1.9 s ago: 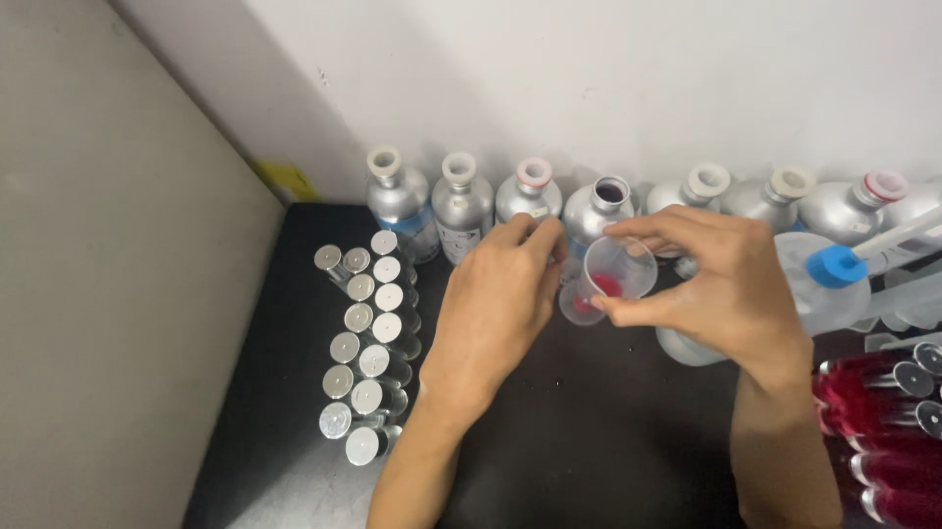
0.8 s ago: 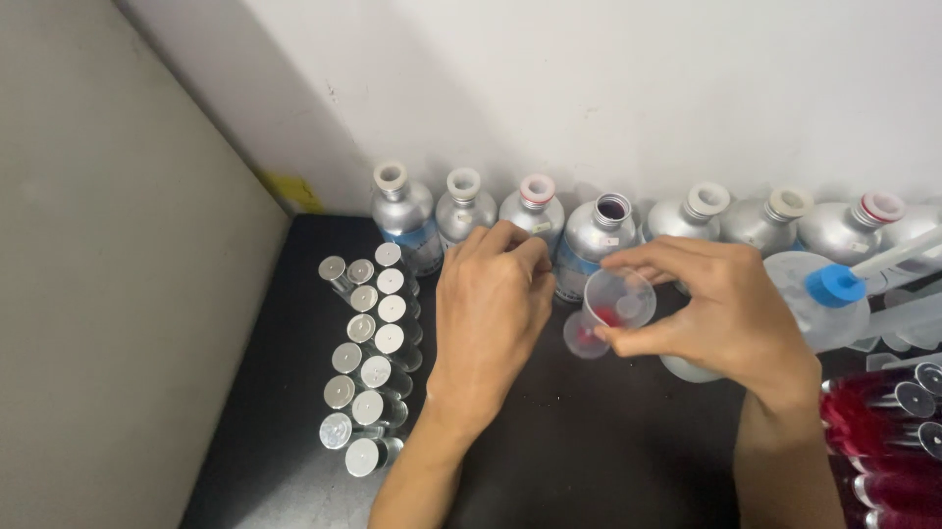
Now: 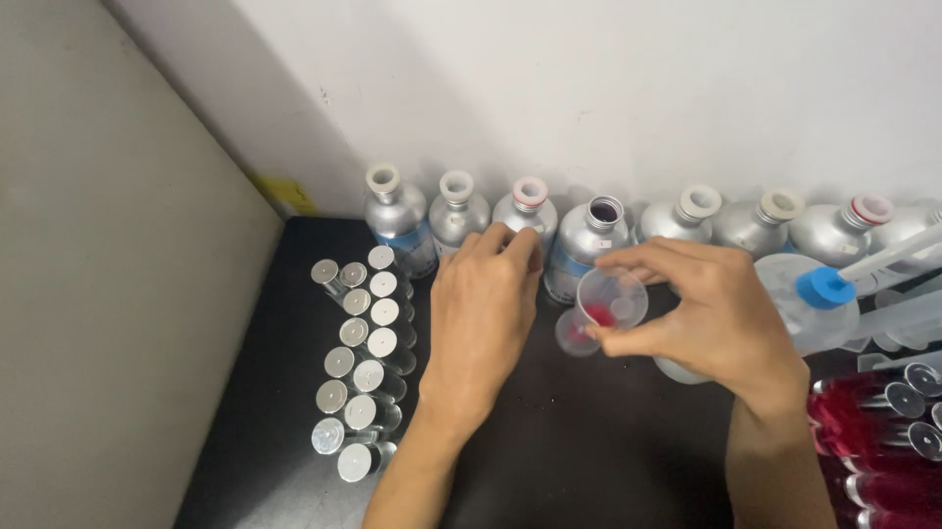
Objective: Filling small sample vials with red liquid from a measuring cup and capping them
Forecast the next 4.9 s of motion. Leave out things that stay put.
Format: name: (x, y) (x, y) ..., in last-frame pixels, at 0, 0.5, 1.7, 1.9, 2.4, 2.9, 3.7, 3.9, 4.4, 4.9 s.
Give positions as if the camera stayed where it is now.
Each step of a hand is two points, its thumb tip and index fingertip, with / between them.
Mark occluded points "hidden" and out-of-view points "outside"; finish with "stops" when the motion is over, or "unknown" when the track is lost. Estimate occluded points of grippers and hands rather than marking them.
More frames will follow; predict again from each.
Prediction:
clear plastic measuring cup: (599, 310) (595, 313) (587, 304) (578, 312) (584, 297) (595, 298) (580, 307) (589, 295) (588, 293) (582, 307)
left hand: (531, 266)/(525, 263) (532, 260)/(530, 259) (531, 264)/(526, 234) (532, 269)/(522, 249) (527, 274)/(519, 255) (531, 318)/(522, 276) (533, 320)/(526, 278) stops
right hand: (595, 340)/(600, 269) (595, 340)/(602, 272) (581, 326)/(588, 260) (578, 338)/(584, 271) (579, 317)/(591, 253) (587, 323)/(596, 261) (582, 331)/(587, 265) (583, 317)/(594, 257) (576, 313)/(587, 253) (574, 331)/(579, 263)

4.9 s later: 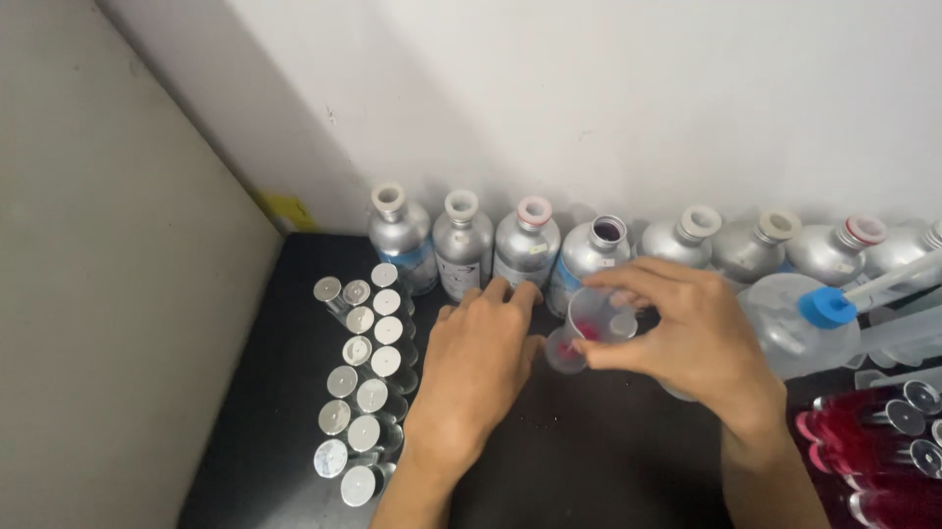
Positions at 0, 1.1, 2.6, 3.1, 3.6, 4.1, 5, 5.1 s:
clear plastic measuring cup: (589, 328) (620, 337) (581, 369) (578, 369) (584, 361) stops
small glass vial: (383, 478) (383, 478) (383, 478) (383, 478) (387, 474) (475, 437) (531, 398) (528, 397)
silver spray cap with dip tube: (359, 485) (359, 485) (359, 485) (359, 485) (372, 480) (458, 432) (537, 383) (534, 384)
left hand: (539, 346)/(529, 303) (583, 341)/(555, 279) (428, 383)/(425, 347) (388, 452)/(337, 439) (389, 464)/(356, 457) (475, 435)/(460, 422) (545, 401)/(534, 367) (551, 412)/(528, 357)
right hand: (581, 352)/(585, 284) (619, 363)/(620, 296) (565, 391)/(580, 335) (552, 379)/(584, 331) (463, 444)/(470, 427) (480, 458)/(473, 407) (548, 426)/(553, 396) (553, 418)/(554, 394)

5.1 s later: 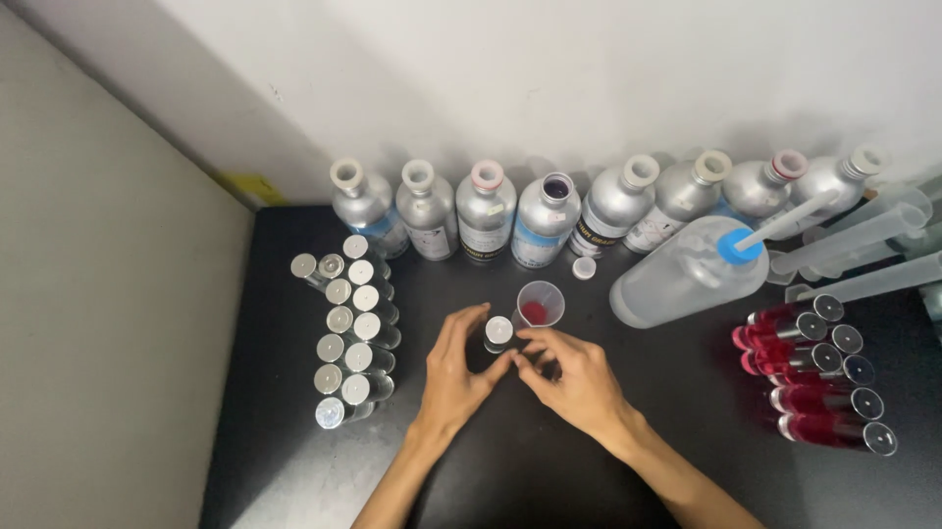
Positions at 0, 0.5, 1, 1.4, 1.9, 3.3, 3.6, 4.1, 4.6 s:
small glass vial: (495, 342) (500, 325) (514, 270) (507, 272) (514, 266) (504, 274) (504, 274) (501, 269) (492, 266)
silver spray cap with dip tube: (499, 331) (509, 307) (528, 234) (530, 231) (532, 229) (525, 239) (530, 233) (570, 229) (604, 236)
left hand: (515, 352)/(491, 308) (528, 330)/(502, 297) (539, 269)/(518, 226) (532, 277)/(509, 228) (535, 270)/(506, 215) (526, 287)/(501, 216) (523, 291)/(501, 217) (523, 292)/(514, 240) (511, 281)/(507, 235)
right hand: (518, 356)/(517, 337) (501, 336)/(524, 284) (510, 250)/(538, 220) (522, 260)/(547, 199) (533, 261)/(538, 197) (509, 274)/(529, 204) (521, 261)/(531, 204) (556, 247)/(584, 199) (578, 249)/(612, 217)

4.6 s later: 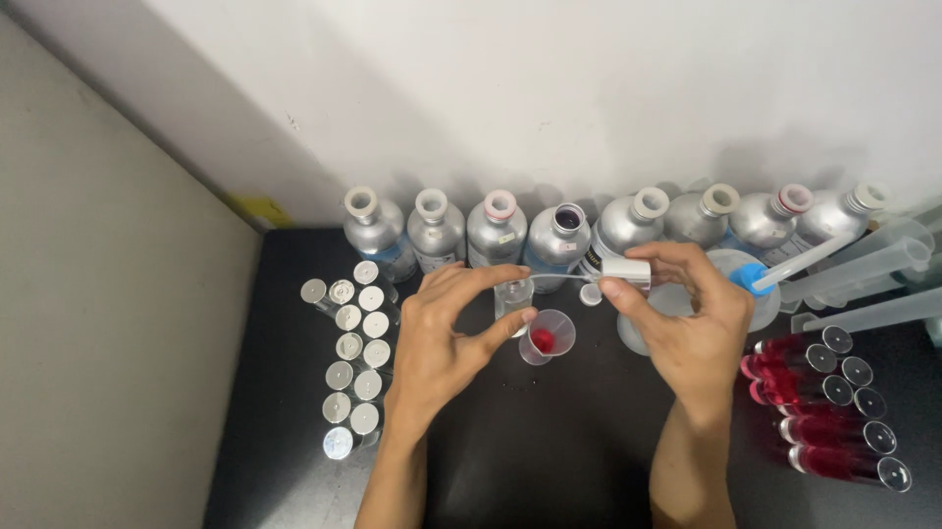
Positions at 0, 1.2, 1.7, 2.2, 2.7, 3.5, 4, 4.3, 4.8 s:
clear plastic measuring cup: (548, 336) (548, 336) (548, 336) (554, 338) (588, 287) (592, 247) (599, 246) (600, 247) (610, 246)
silver spray cap with dip tube: (626, 275) (593, 334) (603, 340) (603, 340) (603, 340) hidden hidden hidden hidden
left hand: (531, 316)/(528, 272) (529, 323)/(511, 265) (528, 330)/(505, 274) (533, 329)/(510, 275) (524, 320)/(482, 236) (548, 331)/(528, 281) (544, 331)/(527, 281) (542, 331)/(528, 281) (542, 332)/(529, 272)
right hand: (596, 284)/(630, 253) (581, 346)/(598, 331) (590, 358)/(615, 344) (533, 355)/(565, 320) (554, 304)/(600, 285) (554, 259)/(590, 237) (560, 255)/(585, 238) (568, 258)/(582, 244) (573, 260)/(583, 245)

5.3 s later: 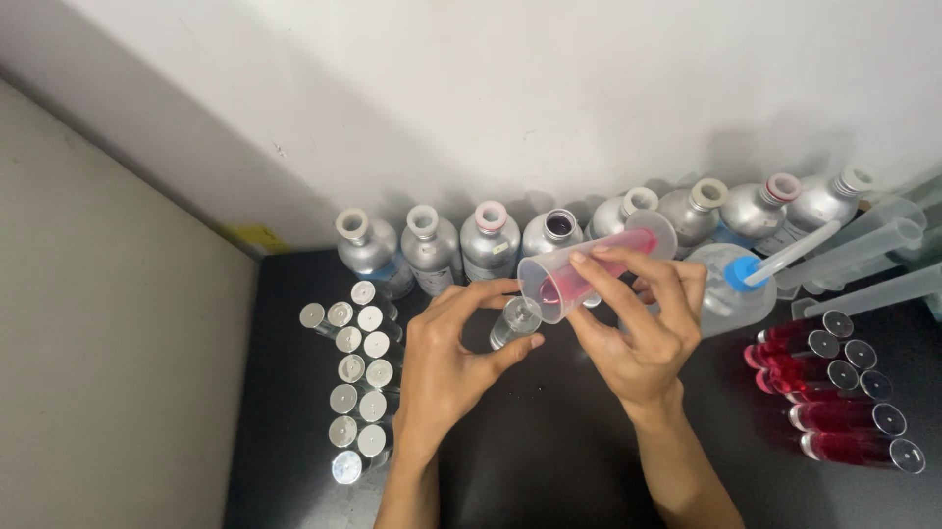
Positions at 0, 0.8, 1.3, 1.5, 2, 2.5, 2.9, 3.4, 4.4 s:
clear plastic measuring cup: (593, 267) (600, 267) (607, 264) (605, 264) (616, 256) (616, 256) (613, 255) (613, 255) (600, 257)
right hand: (565, 273)/(570, 257) (569, 273)/(572, 258) (575, 266)/(578, 258) (578, 263)/(581, 255) (574, 266)/(580, 255) (579, 265)/(580, 256) (579, 265)/(579, 256) (583, 264)/(578, 258) (568, 269)/(573, 261)

